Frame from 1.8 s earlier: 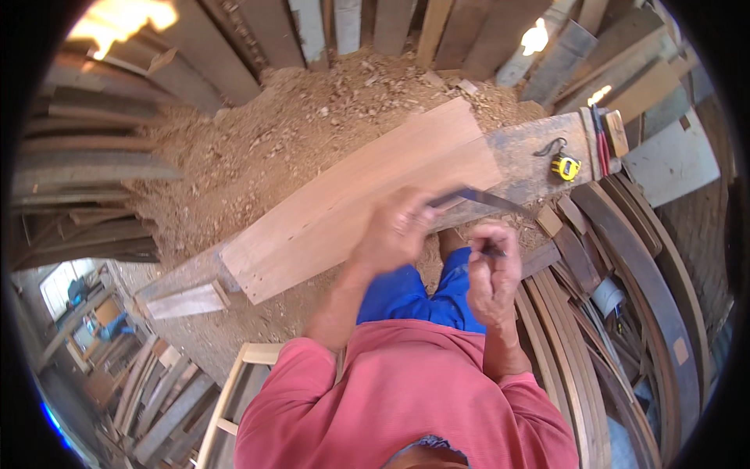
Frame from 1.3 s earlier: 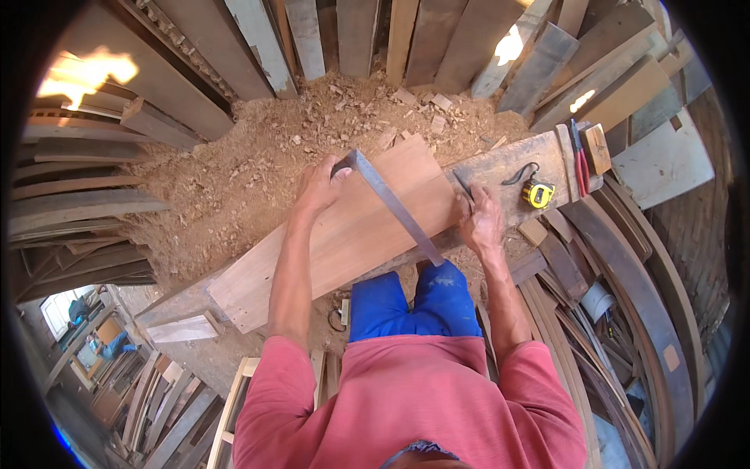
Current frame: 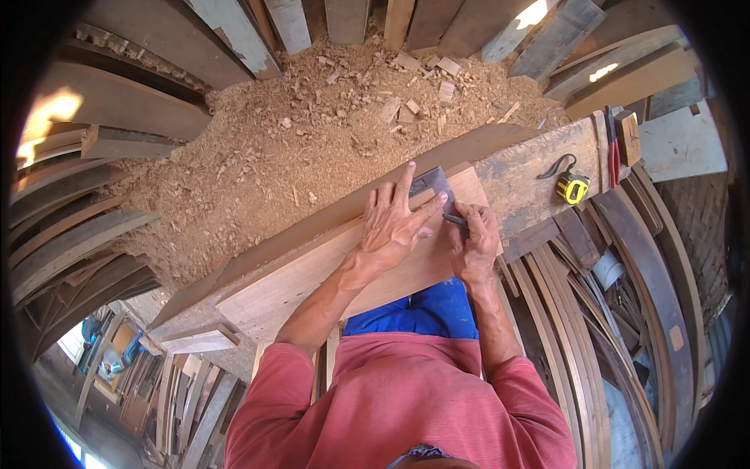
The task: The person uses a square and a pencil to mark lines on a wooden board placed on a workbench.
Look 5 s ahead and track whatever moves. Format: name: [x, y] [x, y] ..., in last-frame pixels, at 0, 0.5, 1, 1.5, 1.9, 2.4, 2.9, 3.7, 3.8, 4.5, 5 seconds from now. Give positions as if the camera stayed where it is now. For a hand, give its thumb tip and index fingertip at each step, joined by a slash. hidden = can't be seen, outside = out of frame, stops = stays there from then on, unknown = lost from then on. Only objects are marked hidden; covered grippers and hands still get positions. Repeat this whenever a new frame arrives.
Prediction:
black pencil: [457, 220] [458, 221] [464, 215] [485, 209] [483, 212] [480, 210] [488, 237] [504, 287] [506, 285] [452, 223] [451, 222]
left hand: [423, 233]/[447, 198] [422, 235]/[449, 198] [422, 236]/[447, 200] [422, 235]/[443, 200] [422, 235]/[443, 200] [426, 236]/[441, 199] [450, 228]/[439, 189] [453, 229]/[433, 187] [452, 228]/[432, 187] [415, 235]/[435, 201] [419, 236]/[441, 203]
right hand: [456, 229]/[457, 204] [458, 230]/[458, 203] [466, 225]/[467, 205] [478, 207]/[476, 195] [476, 208]/[474, 197] [472, 210]/[471, 194] [483, 235]/[480, 222] [499, 283]/[496, 275] [499, 283]/[497, 277] [450, 231]/[454, 209] [449, 230]/[454, 212]

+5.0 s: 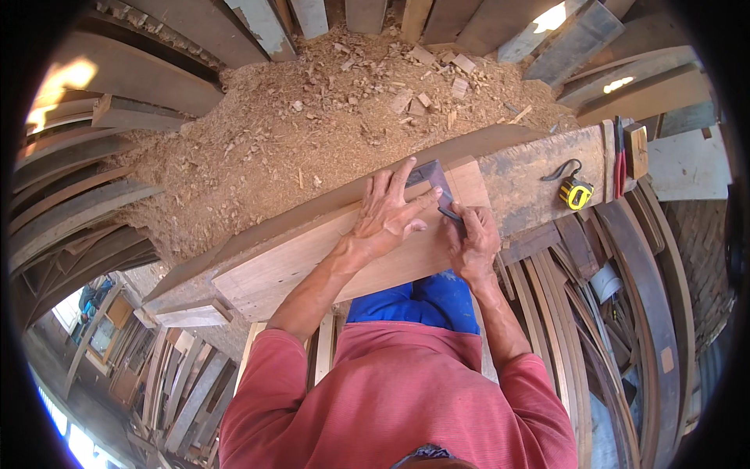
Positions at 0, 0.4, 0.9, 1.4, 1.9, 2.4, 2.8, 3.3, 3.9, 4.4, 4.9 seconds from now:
wide wooden board: [352, 244] [352, 244] [352, 244] [352, 244] [352, 244] [352, 244] [364, 232] [384, 252] [325, 240] [340, 268] [346, 267]
metal try square: [446, 196] [447, 196] [447, 196] [448, 204] [447, 204] [471, 240] [487, 259] [474, 279] [577, 321] [410, 215] [413, 185]
black pencil: [451, 215] [451, 213] [453, 212] [498, 218] [483, 217] [457, 256] [478, 261] [468, 278] [541, 354] [459, 270] [459, 257]
left hand: [418, 226]/[443, 195] [418, 227]/[443, 194] [417, 226]/[442, 193] [417, 225]/[439, 193] [417, 223]/[437, 191] [428, 255]/[440, 231] [337, 226]/[308, 196] [377, 293]/[359, 248] [338, 259]/[331, 218] [401, 258]/[405, 215] [412, 263]/[447, 233]
right hand: [449, 223]/[454, 205] [450, 223]/[455, 206] [450, 221]/[456, 204] [477, 216]/[477, 208] [480, 214]/[476, 209] [446, 260]/[440, 257] [468, 252]/[464, 250] [455, 267]/[450, 276] [548, 340]/[547, 325] [441, 263]/[439, 257] [426, 241]/[429, 236]

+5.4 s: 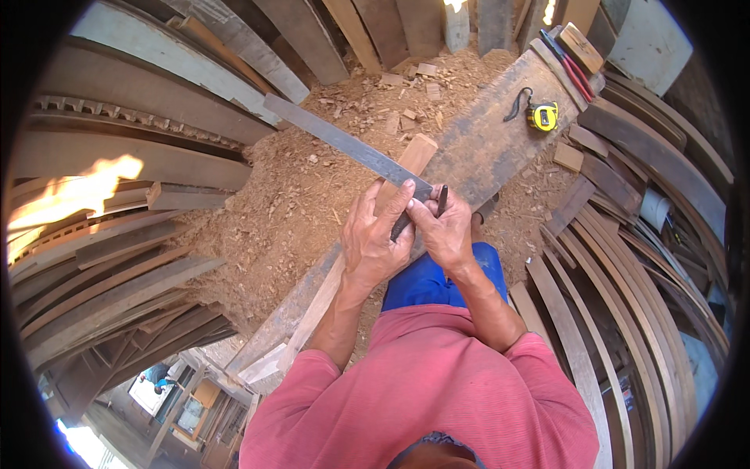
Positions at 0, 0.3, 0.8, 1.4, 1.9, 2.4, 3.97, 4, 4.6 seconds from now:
wide wooden board: [355, 244] [355, 243] [361, 248] [360, 251] [360, 251] [361, 252] [396, 232] stops
metal try square: [377, 162] [378, 163] [385, 169] [388, 167] [389, 168] [387, 168] [461, 188] [456, 190] [444, 173]
black pencil: [442, 202] [445, 203] [463, 205] [492, 206] [531, 191] [522, 207] [503, 210] [495, 207] [491, 194]
left hand: [406, 224]/[412, 183] [409, 226]/[414, 184] [417, 230]/[423, 190] [430, 237]/[440, 197] [427, 236]/[438, 198] [430, 238]/[438, 197] [461, 233]/[434, 188] [465, 233]/[433, 187] [469, 223]/[465, 184]
right hand: [410, 201]/[415, 205] [411, 202]/[415, 203] [440, 203]/[438, 200] [488, 209]/[481, 191] [532, 185]/[516, 183] [511, 194]/[499, 201] [491, 214]/[487, 212] [484, 215]/[481, 212] [473, 204]/[474, 202]

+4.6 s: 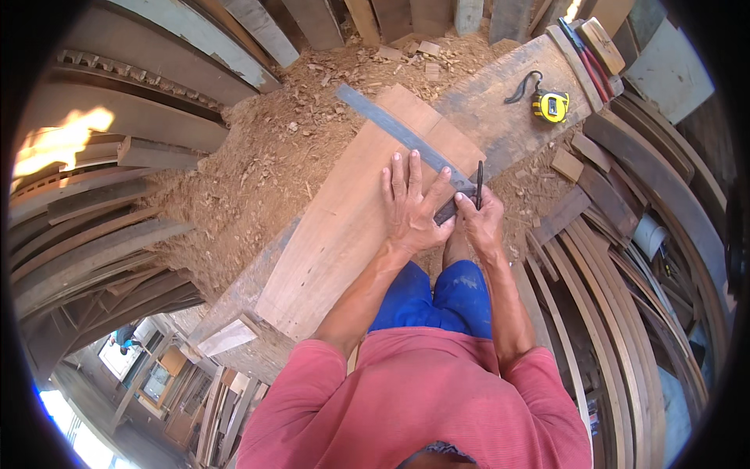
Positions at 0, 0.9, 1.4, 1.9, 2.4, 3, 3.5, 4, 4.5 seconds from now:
metal try square: [428, 155] [430, 154] [429, 154] [429, 156] [417, 143] [413, 140] [429, 155] [432, 160] [446, 167]
black pencil: [479, 185] [481, 185] [480, 185] [531, 182] [429, 123] [417, 115] [494, 181] [508, 194] [482, 210]
right hand: [457, 194]/[458, 192] [461, 193]/[461, 192] [459, 195]/[459, 194] [511, 173]/[504, 168] [417, 121]/[416, 110] [408, 115]/[405, 106] [485, 180]/[480, 174] [500, 194]/[500, 191] [457, 211]/[463, 206]

